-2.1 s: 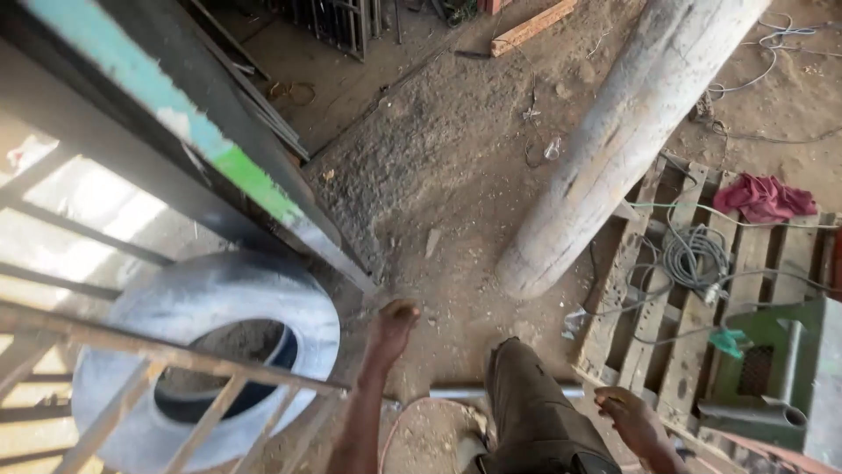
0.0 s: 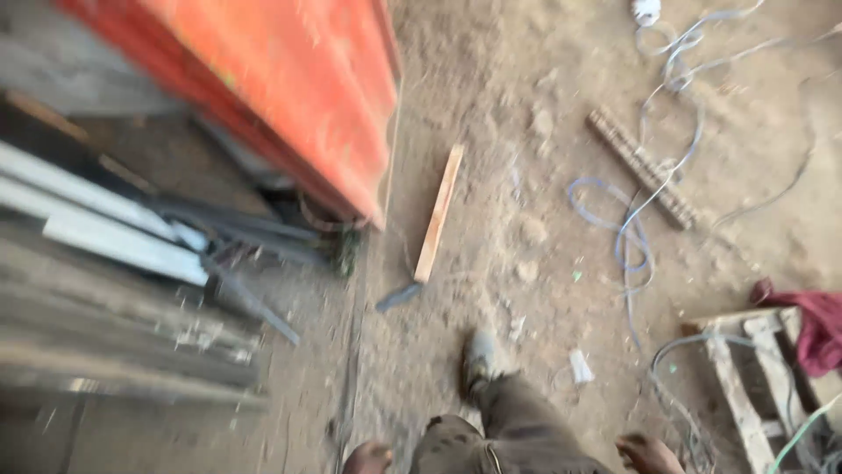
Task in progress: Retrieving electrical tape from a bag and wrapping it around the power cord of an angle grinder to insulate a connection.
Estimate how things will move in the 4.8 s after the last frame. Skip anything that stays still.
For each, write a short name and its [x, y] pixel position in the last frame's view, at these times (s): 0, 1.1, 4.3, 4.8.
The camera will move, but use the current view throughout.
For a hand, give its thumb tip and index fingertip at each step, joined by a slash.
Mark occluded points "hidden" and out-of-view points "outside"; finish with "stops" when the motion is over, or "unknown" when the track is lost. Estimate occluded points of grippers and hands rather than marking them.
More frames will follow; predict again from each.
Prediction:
left hand: [387, 442]/[392, 436] outside unknown

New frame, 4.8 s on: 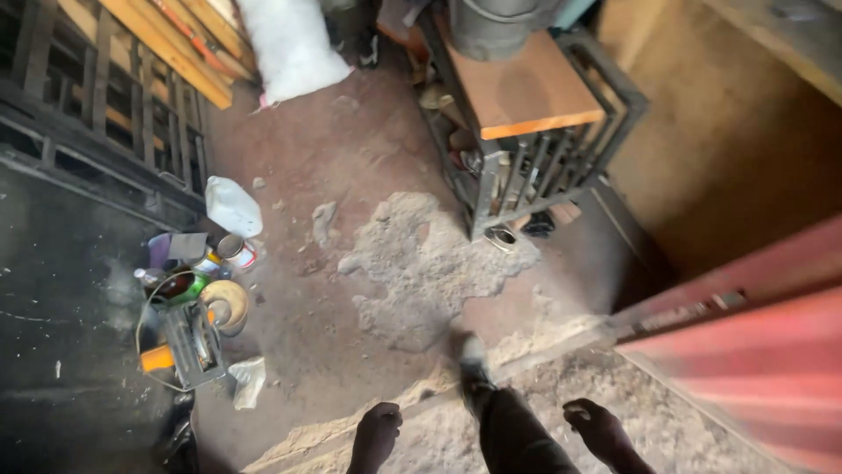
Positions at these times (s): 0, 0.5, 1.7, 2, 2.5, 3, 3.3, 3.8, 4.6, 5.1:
left hand: [397, 420]/[401, 422] [340, 323]/[346, 325] outside outside outside outside outside outside outside outside
right hand: [569, 413]/[565, 411] [508, 247]/[510, 257] outside outside outside outside outside outside outside outside

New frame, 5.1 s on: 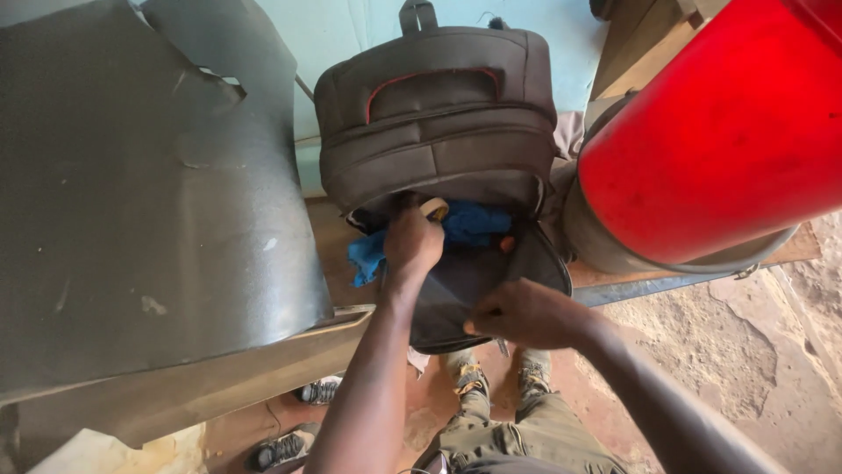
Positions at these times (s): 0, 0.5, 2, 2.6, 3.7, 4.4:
roll of pale tape: [432, 211] [448, 220] hidden outside outside outside
black backpack: [441, 178] [447, 161] hidden hidden hidden hidden
left hand: [429, 218]/[418, 205] [448, 238]/[446, 223] outside outside outside outside
right hand: [474, 326]/[479, 333] [464, 227]/[463, 225] outside outside outside outside

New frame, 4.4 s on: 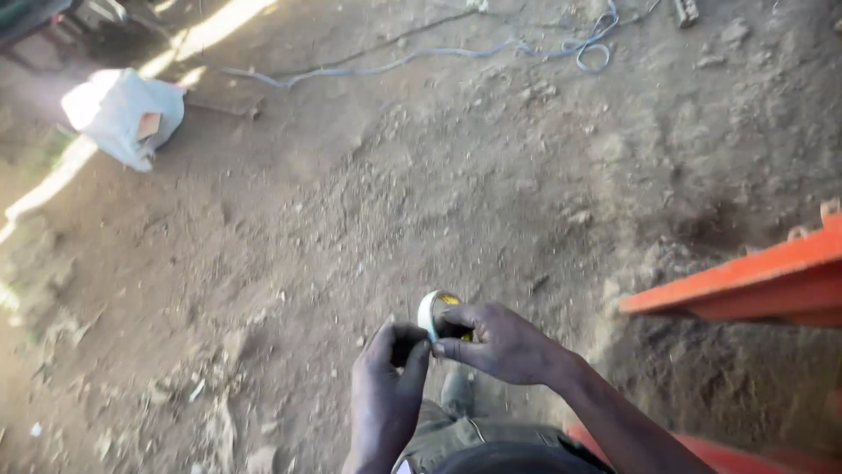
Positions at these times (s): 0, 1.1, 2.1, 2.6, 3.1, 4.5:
roll of pale tape: [445, 320] [691, 45] outside outside outside outside
left hand: [426, 350]/[426, 343] [689, 29]/[684, 32] outside outside outside outside
right hand: [433, 354]/[437, 350] [674, 67]/[672, 65] outside outside outside outside

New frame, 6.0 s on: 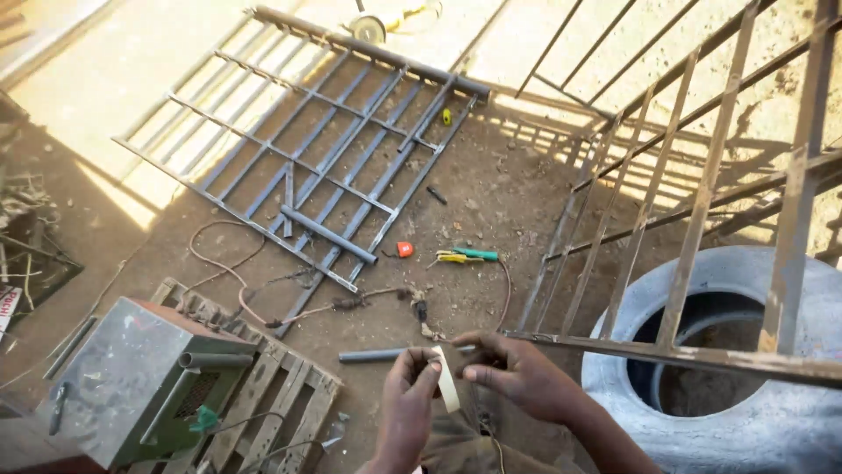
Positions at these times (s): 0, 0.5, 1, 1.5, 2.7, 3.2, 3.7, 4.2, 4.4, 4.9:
roll of pale tape: [446, 379] [458, 146] [498, 39] outside outside outside outside outside outside outside
left hand: [438, 362]/[442, 360] [457, 132]/[461, 132] [498, 32]/[500, 30] outside outside outside outside outside outside outside
right hand: [468, 373]/[453, 347] [582, 187]/[578, 185] [543, 46]/[538, 52] outside outside outside outside outside outside outside

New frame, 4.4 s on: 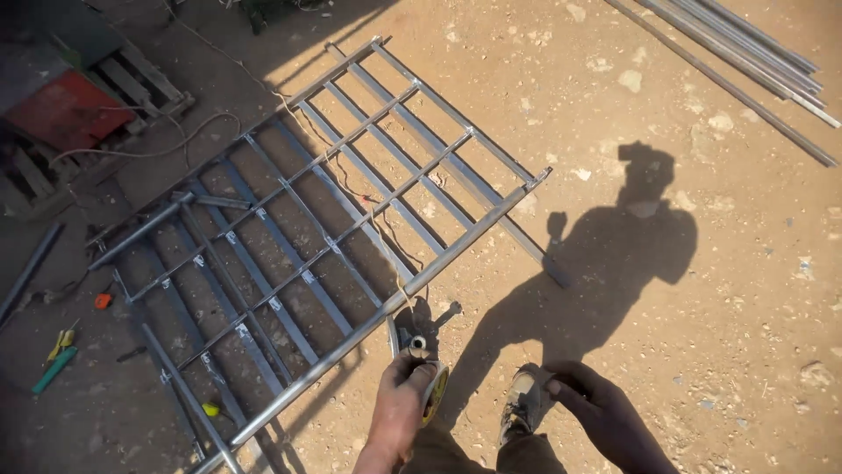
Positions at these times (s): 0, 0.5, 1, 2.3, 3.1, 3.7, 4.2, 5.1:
roll of pale tape: [433, 392] [481, 360] [480, 262] [456, 316] [410, 334] [425, 331] [430, 335] [475, 353]
yellow angle grinder: [416, 349] [416, 349] [416, 349] [416, 349] [416, 349] [416, 349] [417, 367] [447, 368]
beige twisted power cord: [353, 192] [353, 192] [353, 192] [353, 192] [353, 192] [390, 246] stops
left hand: [434, 364]/[436, 354] [473, 332]/[474, 333] [467, 238]/[470, 240] [449, 319]/[449, 319] [410, 327]/[413, 329] [411, 323]/[413, 330] [421, 321]/[422, 328] [460, 336]/[462, 341]
right hand: [554, 384]/[545, 371] [569, 314]/[555, 308] [570, 229]/[556, 226] [446, 302]/[433, 304] [424, 315]/[419, 317] [428, 312]/[428, 317] [431, 317]/[432, 317] [399, 301]/[394, 307]

